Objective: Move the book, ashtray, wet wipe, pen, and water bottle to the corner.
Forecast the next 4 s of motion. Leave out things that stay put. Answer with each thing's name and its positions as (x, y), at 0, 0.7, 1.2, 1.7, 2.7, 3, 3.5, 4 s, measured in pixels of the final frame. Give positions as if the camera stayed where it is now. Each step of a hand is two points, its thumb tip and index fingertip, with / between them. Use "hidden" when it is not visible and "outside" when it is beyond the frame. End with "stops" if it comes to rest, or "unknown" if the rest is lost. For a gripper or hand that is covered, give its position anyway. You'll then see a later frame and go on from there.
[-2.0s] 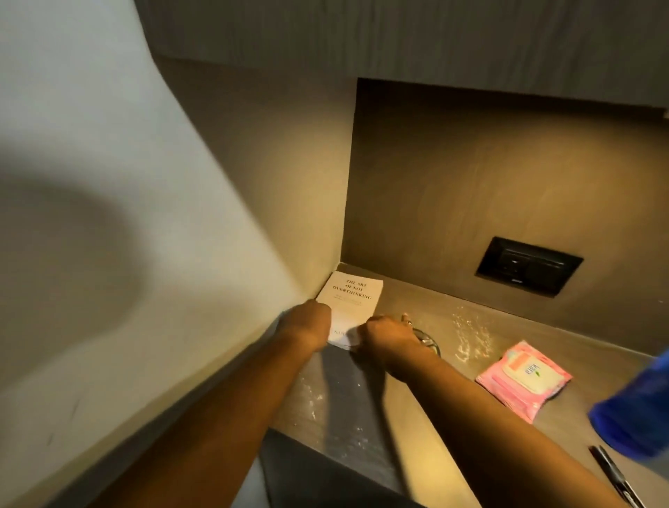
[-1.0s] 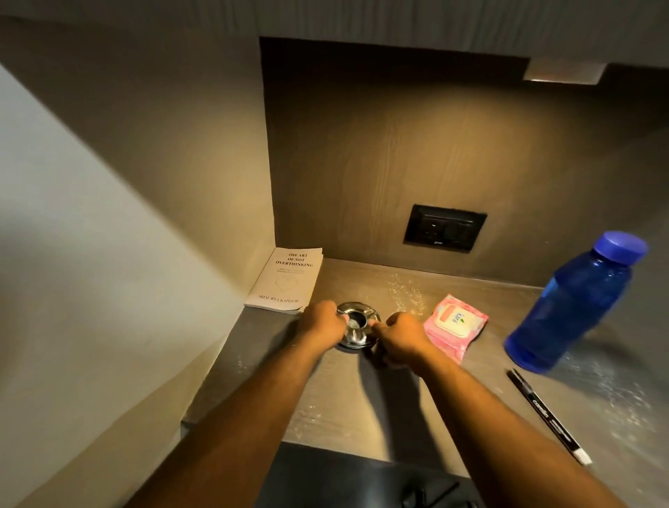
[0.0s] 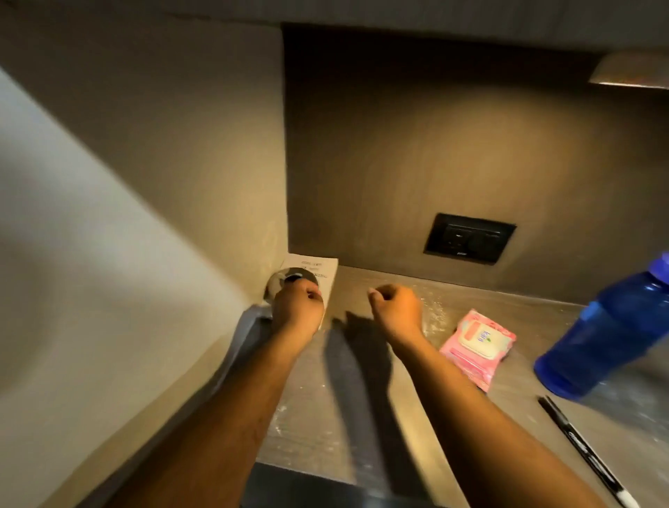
round steel ashtray: (291, 283) (313, 273) stops
pink wet wipe pack: (478, 347) (471, 329) (308, 331) (309, 307) (296, 291) stops
black and white marker pen: (587, 451) (587, 451) (587, 451) (587, 451) (587, 451) (588, 441) (487, 355) (307, 284)
left hand: (310, 295)/(319, 292) (440, 343)/(457, 340) (289, 345)/(290, 344) (306, 333)/(307, 334) (365, 323)/(366, 328) (534, 411)/(537, 418) (479, 381)/(487, 386) (300, 304)/(307, 306)
right hand: (372, 289)/(369, 297) (483, 359)/(479, 358) (327, 348)/(325, 360) (337, 314)/(328, 314) (435, 331)/(430, 328) (595, 448)/(612, 464) (474, 362)/(490, 380) (306, 291)/(306, 296)

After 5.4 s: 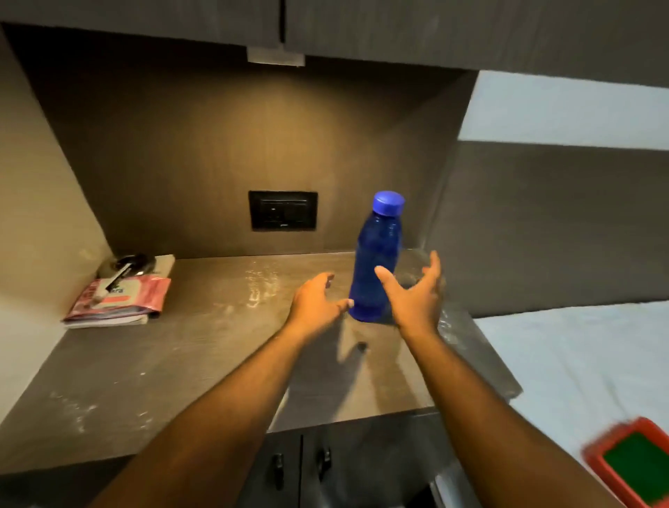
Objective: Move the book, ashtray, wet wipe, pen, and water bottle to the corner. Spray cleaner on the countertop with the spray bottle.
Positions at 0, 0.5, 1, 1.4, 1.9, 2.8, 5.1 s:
blue water bottle: (375, 259) (305, 265) (46, 296) (19, 300) (31, 308) stops
spray bottle with yellow trigger head: hidden hidden hidden hidden hidden outside (467, 417)
left hand: (353, 306)/(333, 279) (322, 303)/(296, 275) (86, 340)/(36, 308) (25, 333)/(23, 331) (237, 363)/(232, 375) outside/(626, 506) (447, 422)/(414, 408)
right hand: (376, 270)/(430, 255) (280, 274)/(306, 246) outside/(45, 269) outside/(27, 272) (299, 351)/(314, 324) outside (439, 361)/(442, 377)

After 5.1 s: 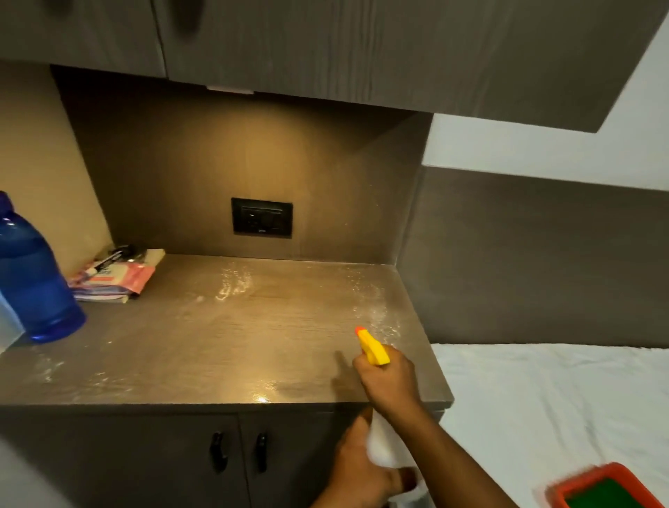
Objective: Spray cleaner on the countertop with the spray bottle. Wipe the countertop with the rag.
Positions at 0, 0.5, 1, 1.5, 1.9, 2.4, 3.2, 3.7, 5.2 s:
spray bottle with yellow trigger head: (386, 414) (281, 411) (358, 413) (590, 486) outside outside outside hidden hidden
green rag: (604, 495) (604, 495) (604, 495) (604, 495) (604, 495) outside (616, 503) (358, 422) (307, 335)
left hand: (367, 416)/(342, 402) (318, 433)/(279, 400) (398, 474)/(359, 414) outside/(560, 472) outside outside (613, 462)/(616, 484) (354, 417)/(354, 395) (239, 342)/(235, 319)
right hand: (356, 354)/(359, 369) (227, 358)/(237, 371) (321, 364)/(331, 376) (612, 465)/(606, 462) outside outside (644, 502)/(638, 493) (378, 413)/(367, 411) (283, 324)/(303, 303)

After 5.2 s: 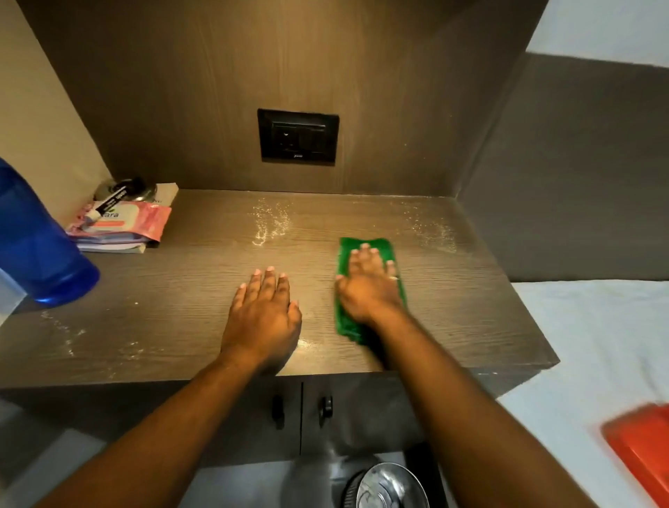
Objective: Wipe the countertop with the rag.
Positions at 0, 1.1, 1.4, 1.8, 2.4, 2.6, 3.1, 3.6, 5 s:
green rag: (368, 285) (470, 253) (349, 237) (444, 221) (446, 220) (398, 213) (446, 224) (297, 225) (462, 280)
right hand: (343, 274)/(362, 247) (454, 238)/(473, 224) (326, 232)/(332, 207) (425, 210)/(447, 198) (427, 211)/(442, 197) (380, 209)/(395, 193) (426, 218)/(444, 208) (286, 228)/(283, 209) (446, 294)/(446, 268)

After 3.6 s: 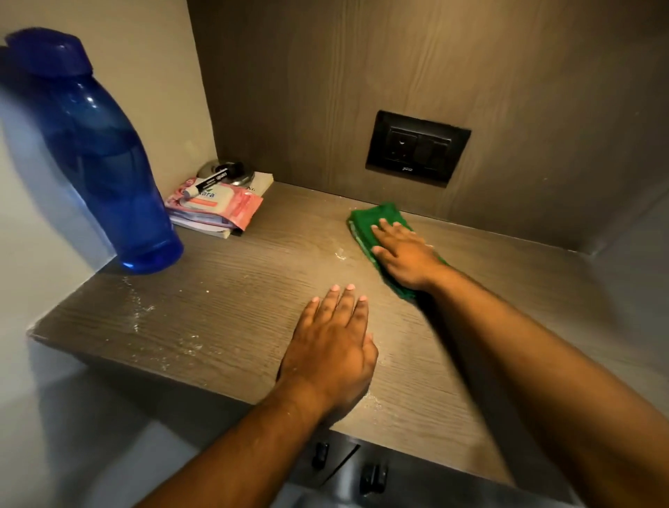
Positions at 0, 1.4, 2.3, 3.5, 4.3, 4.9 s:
green rag: (392, 247) (606, 381) (460, 367) (179, 334) (267, 312) (299, 276)
left hand: (370, 331)/(365, 290) (377, 333)/(368, 292) (514, 369)/(476, 318) (227, 341)/(229, 296) (319, 305)/(314, 268) (236, 280)/(241, 255)
right hand: (376, 247)/(376, 224) (585, 393)/(582, 352) (597, 418)/(595, 428) (362, 340)/(386, 310) (363, 337)/(391, 306) (261, 265)/(296, 253)

